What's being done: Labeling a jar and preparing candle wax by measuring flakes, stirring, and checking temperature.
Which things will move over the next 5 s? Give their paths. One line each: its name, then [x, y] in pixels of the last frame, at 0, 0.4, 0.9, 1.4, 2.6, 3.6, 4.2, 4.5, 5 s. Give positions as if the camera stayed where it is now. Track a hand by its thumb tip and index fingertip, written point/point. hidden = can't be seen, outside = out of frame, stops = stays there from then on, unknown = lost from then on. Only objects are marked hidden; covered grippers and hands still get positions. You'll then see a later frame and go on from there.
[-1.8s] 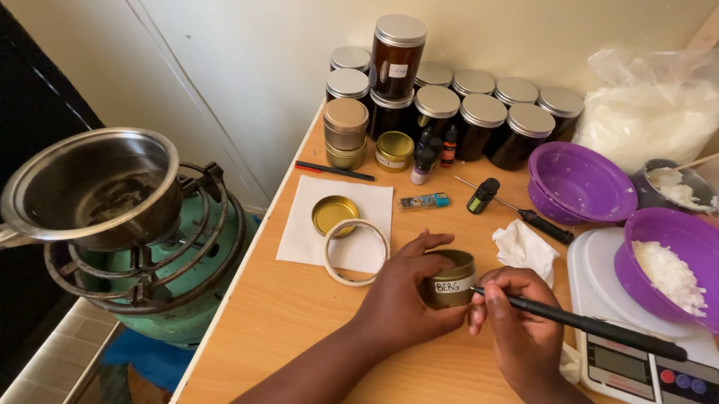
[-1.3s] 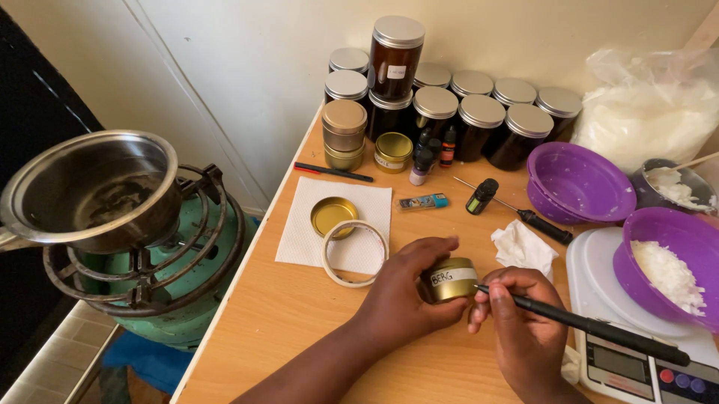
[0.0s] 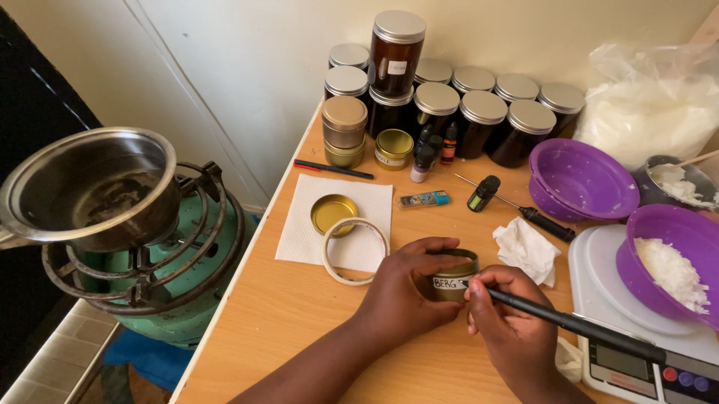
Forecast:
black pen cap: [629, 342] [628, 343] [631, 342] [637, 341] [635, 346] [645, 335] [633, 337] stops

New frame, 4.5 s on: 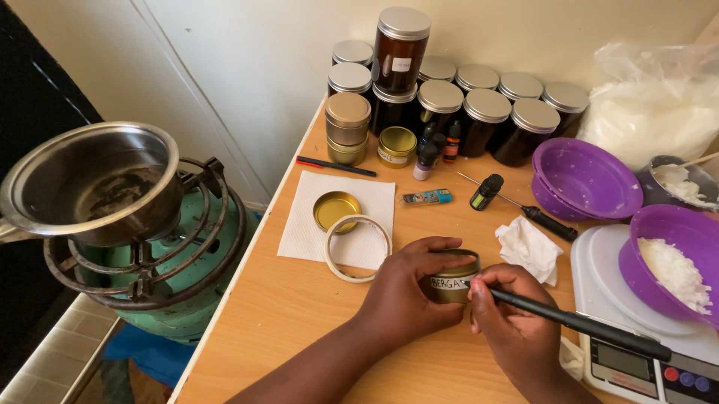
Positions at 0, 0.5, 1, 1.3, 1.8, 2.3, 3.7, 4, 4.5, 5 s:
black marker pen: [559, 315] [559, 314] [559, 312] [562, 316] [564, 310] [564, 311] [565, 307] [565, 309] [573, 321] [566, 311]
black pen cap: [635, 341] [633, 339] [633, 335] [639, 341] [642, 330] [640, 334] [643, 327] [643, 328] [657, 347] [644, 332]
right hand: [476, 287]/[477, 285] [476, 285]/[477, 283] [478, 285]/[478, 282] [478, 285]/[478, 285] [483, 284]/[484, 283] [482, 282]/[483, 281] [483, 282]/[482, 285] [479, 283]/[481, 286] [492, 291]/[494, 292] [490, 285]/[490, 284]

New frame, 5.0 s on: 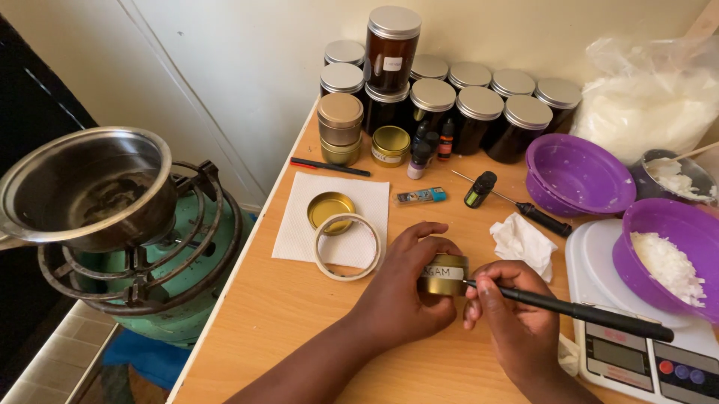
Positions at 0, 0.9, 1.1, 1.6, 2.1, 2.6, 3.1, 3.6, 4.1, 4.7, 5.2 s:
left hand: [447, 298]/[458, 255] [462, 298]/[459, 268] [463, 298]/[461, 267] [464, 299]/[460, 267] [465, 298]/[459, 267] [458, 303]/[453, 270] [465, 301]/[452, 270] stops
right hand: [484, 282]/[485, 282] [472, 285]/[473, 282] [471, 286]/[471, 282] [468, 287]/[469, 289] [471, 284]/[472, 281] [481, 279]/[479, 280] [472, 283]/[472, 281] stops

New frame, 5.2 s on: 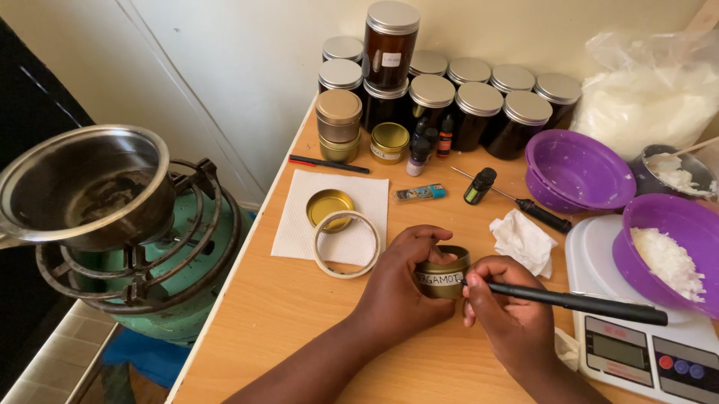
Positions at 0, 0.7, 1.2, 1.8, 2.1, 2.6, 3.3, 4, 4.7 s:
gold tin with white label: [442, 274] [435, 254] stops
black marker pen: [555, 299] [591, 310] [452, 338] [430, 365] [441, 354] [501, 363] [491, 328] [524, 191] [488, 208]
black pen cap: [631, 312] [700, 350] [453, 283] [424, 327] [363, 263] [392, 274] [440, 302] [499, 183] [483, 169]
left hand: [464, 297]/[452, 267] [436, 266]/[444, 261] [436, 252]/[464, 242] [432, 247]/[425, 306] [339, 190]/[356, 245] [375, 212]/[387, 254] [411, 237]/[437, 284] [406, 238]/[426, 279] [406, 234]/[423, 278]
right hand: [471, 281]/[472, 282] [508, 268]/[508, 275] [428, 382]/[450, 378] [415, 359]/[422, 390] [422, 364]/[468, 381] [477, 344]/[464, 325] [463, 321]/[471, 307] [533, 203]/[530, 178] [535, 262]/[523, 256]

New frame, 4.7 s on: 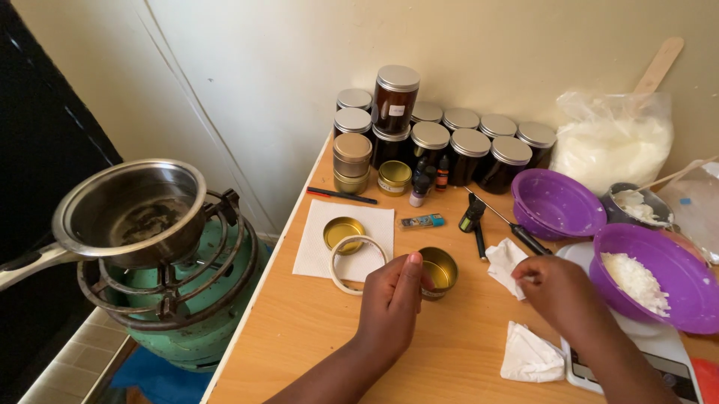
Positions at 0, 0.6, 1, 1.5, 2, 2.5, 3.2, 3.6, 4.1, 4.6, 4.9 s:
crumpled white tissue: [506, 264] [500, 254] [499, 263] [512, 231] [489, 194] stops
gold tin lid: [344, 235] [344, 235] [344, 235] [344, 235] [344, 235] [355, 242] [357, 208] [466, 235] [437, 267] stops
left hand: [414, 253]/[428, 291] [413, 253]/[428, 290] [413, 252]/[427, 290] [410, 252]/[426, 290] [414, 250]/[416, 284] [365, 237]/[370, 228] [335, 216]/[327, 208] [395, 242]/[400, 244] [368, 230]/[376, 236] [371, 233]/[380, 237] [373, 235]/[384, 239]
right hand: [524, 284]/[514, 279] [493, 279]/[494, 262] [502, 271]/[510, 260] [523, 248]/[520, 247] [523, 226]/[504, 213] [429, 285]/[445, 230] [445, 271]/[461, 228] [451, 272]/[470, 206] [439, 306]/[417, 256] stops

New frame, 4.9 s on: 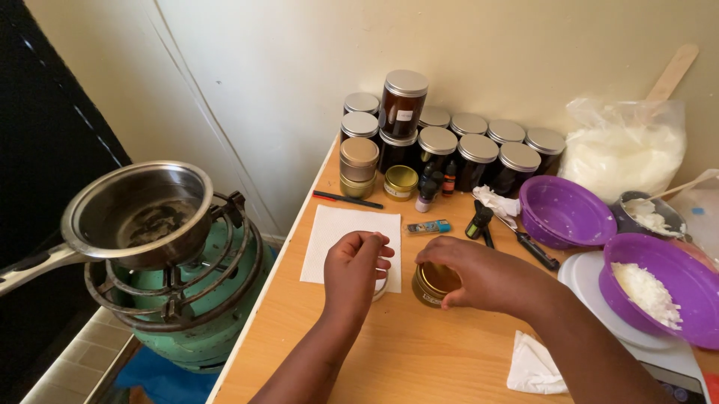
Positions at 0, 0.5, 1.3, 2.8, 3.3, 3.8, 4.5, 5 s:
gold tin with white label: [435, 286] [436, 280] [383, 219] [377, 218] stops
gold tin lid: [440, 274] [445, 267] [389, 206] [378, 207] stops
clear plastic measuring jug: hidden hidden hidden hidden hidden [568, 228] [486, 251] [481, 270]
left hand: [379, 240]/[390, 244] [394, 254]/[398, 250] [365, 240]/[369, 234] [424, 263]/[407, 279] [418, 262]/[397, 290] [466, 306]/[447, 259] [450, 288]/[440, 286] [431, 271]/[413, 283]
right hand: [440, 313]/[420, 263] [445, 302]/[422, 252] [382, 241]/[371, 192] unknown

